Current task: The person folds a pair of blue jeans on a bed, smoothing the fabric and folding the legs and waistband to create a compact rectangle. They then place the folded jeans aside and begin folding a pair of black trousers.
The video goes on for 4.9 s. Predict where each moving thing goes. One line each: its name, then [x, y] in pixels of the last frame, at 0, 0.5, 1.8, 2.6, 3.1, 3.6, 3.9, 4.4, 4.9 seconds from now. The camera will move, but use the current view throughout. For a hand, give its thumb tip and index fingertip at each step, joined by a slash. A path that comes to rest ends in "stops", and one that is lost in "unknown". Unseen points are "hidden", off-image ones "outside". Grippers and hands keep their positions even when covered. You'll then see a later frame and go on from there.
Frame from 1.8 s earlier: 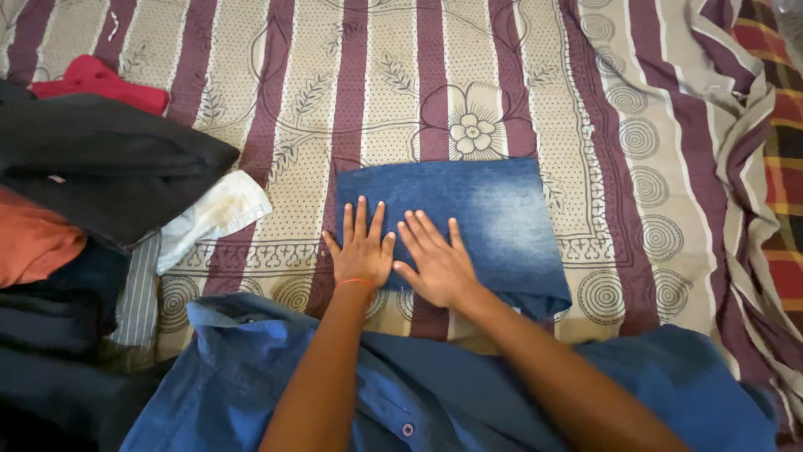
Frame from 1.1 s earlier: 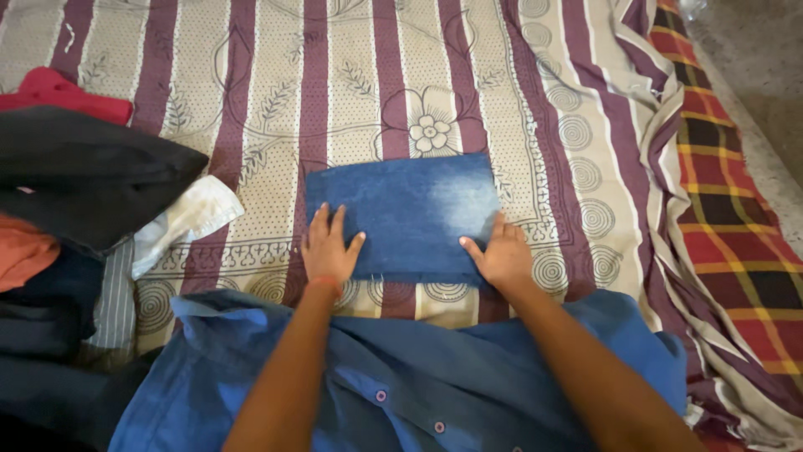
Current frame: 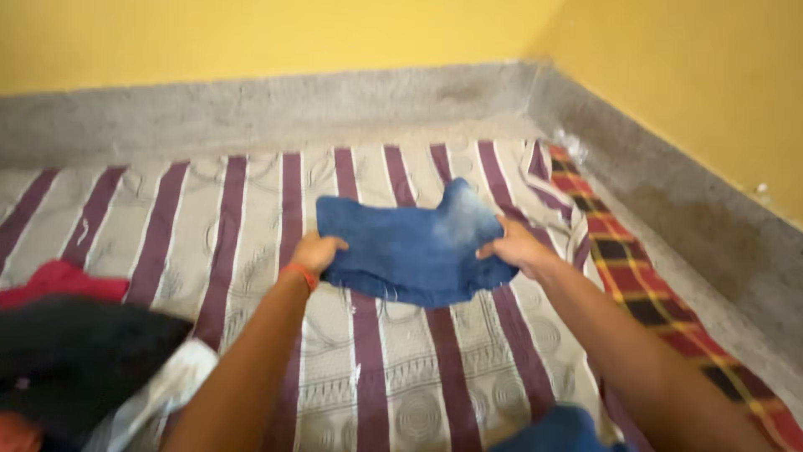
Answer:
folded blue jeans: [410, 247] [440, 187] stops
black trousers: [75, 358] [75, 358] [75, 358] [75, 358] [41, 348] [45, 342] [31, 344] [104, 376] [272, 355]
left hand: [344, 244]/[343, 242] [385, 186]/[368, 182] [397, 251]/[401, 230] [269, 337]/[277, 305] [117, 382]/[115, 343] [34, 346]/[32, 344] [83, 343]/[84, 344] [213, 337]/[219, 330] [326, 339]/[321, 303]
right hand: [479, 254]/[476, 226] [494, 206]/[501, 179] [448, 269]/[447, 221] [362, 368]/[343, 306] [262, 397]/[240, 334] [214, 394]/[194, 332] [215, 391]/[199, 322] [216, 367]/[230, 296] [381, 319]/[390, 310]

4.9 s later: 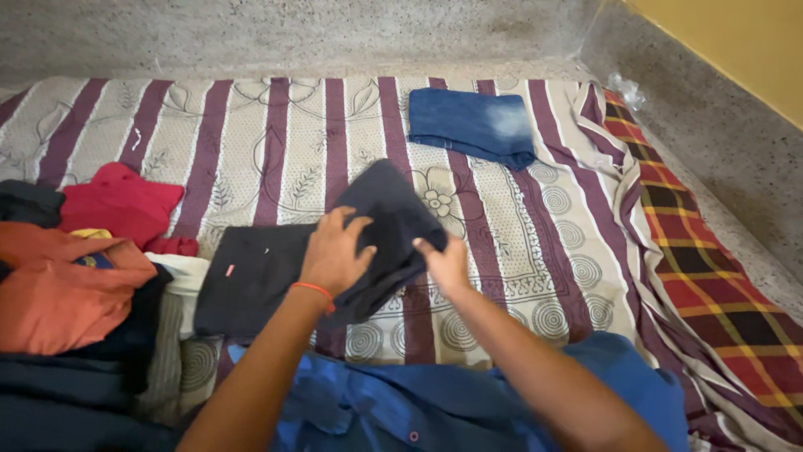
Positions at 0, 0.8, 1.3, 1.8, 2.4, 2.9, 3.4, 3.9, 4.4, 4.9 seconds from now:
black trousers: [326, 261] [384, 267] [382, 275] [423, 269] [421, 274] [425, 272] [454, 259] [452, 270] stops
left hand: [371, 251]/[366, 219] [348, 300]/[338, 255] [349, 309]/[345, 262] [351, 310]/[347, 263] [455, 300]/[437, 242] [461, 307]/[448, 249] [458, 310]/[444, 250] [460, 310]/[445, 251] [444, 292]/[432, 241] [359, 253]/[343, 233]
right hand: [415, 240]/[422, 234] [404, 305]/[409, 250] [453, 264]/[454, 250] [611, 231]/[638, 218] [518, 280]/[534, 241] [552, 240]/[557, 230] [654, 233]/[698, 221] [496, 295]/[489, 251] [495, 291]/[490, 248] [501, 295]/[493, 249]

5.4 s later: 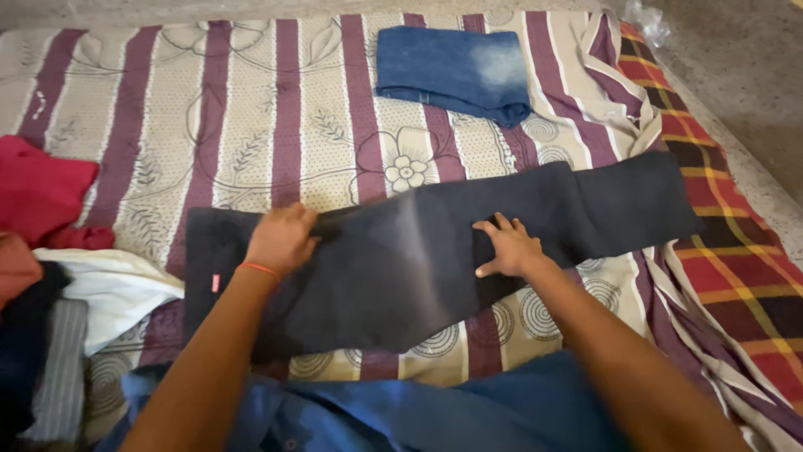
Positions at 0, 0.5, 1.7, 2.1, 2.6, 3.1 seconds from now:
black trousers: [420, 257] [419, 266] [414, 288] [419, 289] [383, 243] [391, 248]
left hand: [315, 241]/[310, 221] [325, 320]/[330, 296] [263, 242]/[241, 216] [249, 226]/[220, 214] [208, 132]/[160, 86] [303, 237]/[286, 210]
right hand: [481, 277]/[476, 222] [480, 237]/[470, 232] [461, 222]/[446, 188] [464, 208]/[465, 193] [449, 119]/[459, 100] [402, 226]/[405, 201]

